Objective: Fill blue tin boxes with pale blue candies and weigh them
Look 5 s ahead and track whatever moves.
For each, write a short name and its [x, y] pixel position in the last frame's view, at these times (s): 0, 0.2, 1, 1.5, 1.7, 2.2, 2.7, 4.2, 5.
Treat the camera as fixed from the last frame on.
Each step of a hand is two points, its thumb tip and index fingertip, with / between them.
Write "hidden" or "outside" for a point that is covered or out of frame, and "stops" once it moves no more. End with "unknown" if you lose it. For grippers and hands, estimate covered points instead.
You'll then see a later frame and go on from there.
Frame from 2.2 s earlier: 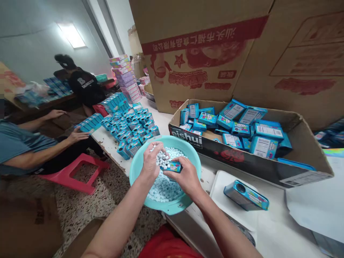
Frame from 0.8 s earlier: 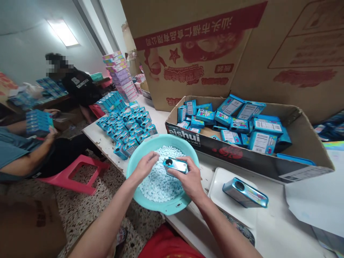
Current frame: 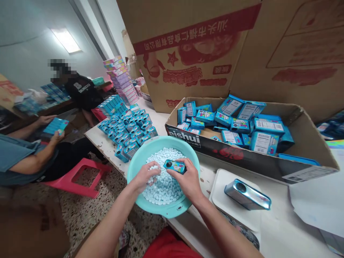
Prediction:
blue tin box: [248, 196] [248, 196] [248, 196] [248, 196] [248, 196] [248, 196] [248, 196] [122, 153] hidden
blue tin box: [175, 167] [171, 173] [173, 170] [173, 171] [171, 172] [190, 194] [290, 253] [250, 198] [250, 198]
handful of pale blue candies: [153, 174] [154, 163] [164, 167] [162, 165] [165, 165] hidden hidden hidden hidden
left hand: [161, 170]/[160, 169] [152, 152]/[155, 152] [165, 147]/[164, 152] [164, 147]/[164, 156] [168, 148]/[167, 158] [162, 159]/[160, 166] [228, 186]/[227, 183] [129, 157]/[127, 156] [197, 175]/[196, 174]
right hand: [169, 169]/[175, 162] [164, 176]/[169, 168] [164, 174]/[170, 166] [163, 175]/[170, 167] [162, 175]/[168, 168] [186, 209]/[190, 186] [285, 247]/[294, 239] [302, 231]/[298, 222] [314, 241]/[321, 238]

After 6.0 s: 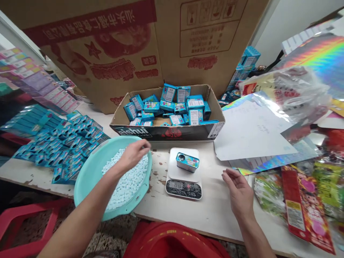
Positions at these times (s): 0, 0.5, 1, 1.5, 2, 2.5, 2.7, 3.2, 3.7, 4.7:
left hand: [149, 150]/[150, 153] [131, 177]/[130, 177] [140, 162]/[136, 165] [181, 154]/[184, 157] [179, 157]/[185, 158] [181, 157]/[188, 159] [178, 149]/[184, 152] [140, 177]/[142, 171] [133, 182]/[132, 182] [181, 158]/[185, 157]
right hand: [224, 174]/[226, 170] [217, 172]/[220, 168] [216, 172]/[218, 170] [213, 173]/[215, 170] [213, 171]/[215, 169] [213, 173]/[214, 170] [212, 172]/[214, 170] [210, 173]/[212, 170] [207, 173]/[209, 170] [211, 172]/[212, 170]

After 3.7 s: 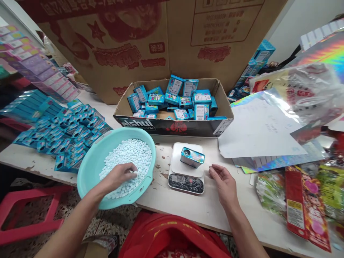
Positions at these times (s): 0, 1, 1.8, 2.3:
left hand: [136, 173]/[135, 174] [186, 152]/[190, 151] [191, 153]/[189, 155] [159, 145]/[160, 147]

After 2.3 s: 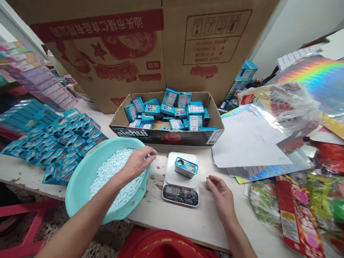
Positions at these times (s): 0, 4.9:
blue tin box: [186, 168] [69, 170]
left hand: [154, 155]/[156, 157] [81, 166]/[44, 176]

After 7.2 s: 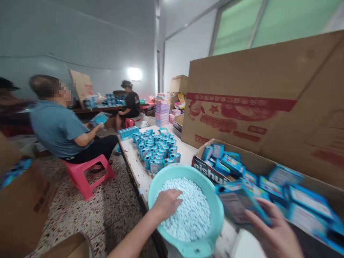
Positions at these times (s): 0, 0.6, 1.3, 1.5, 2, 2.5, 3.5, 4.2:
blue tin box: [242, 204] [228, 246] [212, 256] outside [201, 200] [190, 202] [194, 201] [204, 203]
left hand: [179, 199]/[182, 193] [222, 254]/[228, 228] [211, 224]/[207, 216] [196, 234]/[195, 228] [188, 174]/[186, 175] [189, 171]/[184, 174] [193, 173]/[191, 179] [188, 211]/[182, 201]
right hand: [247, 206]/[252, 200] [217, 251]/[224, 233] [216, 241]/[213, 238] [213, 241]/[212, 242] [195, 200]/[201, 194] [185, 201]/[189, 195] [189, 202]/[193, 196] [199, 200]/[204, 194]

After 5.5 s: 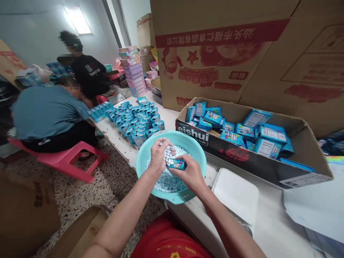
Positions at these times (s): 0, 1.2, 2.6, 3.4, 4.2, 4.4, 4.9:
blue tin box: [176, 164] [181, 163] [186, 161] [176, 165] [185, 166] [215, 169] [246, 183]
left hand: [170, 139]/[168, 140] [176, 138]/[176, 142] [169, 161]/[169, 160] [166, 138]/[168, 150] [171, 160]/[171, 162] [172, 170]/[172, 167] [172, 171]/[173, 168]
right hand: [172, 166]/[175, 159] [176, 166]/[179, 159] [180, 164]/[184, 156] [171, 168]/[174, 160] [183, 168]/[188, 158] [219, 170]/[224, 162] [262, 176]/[276, 167]

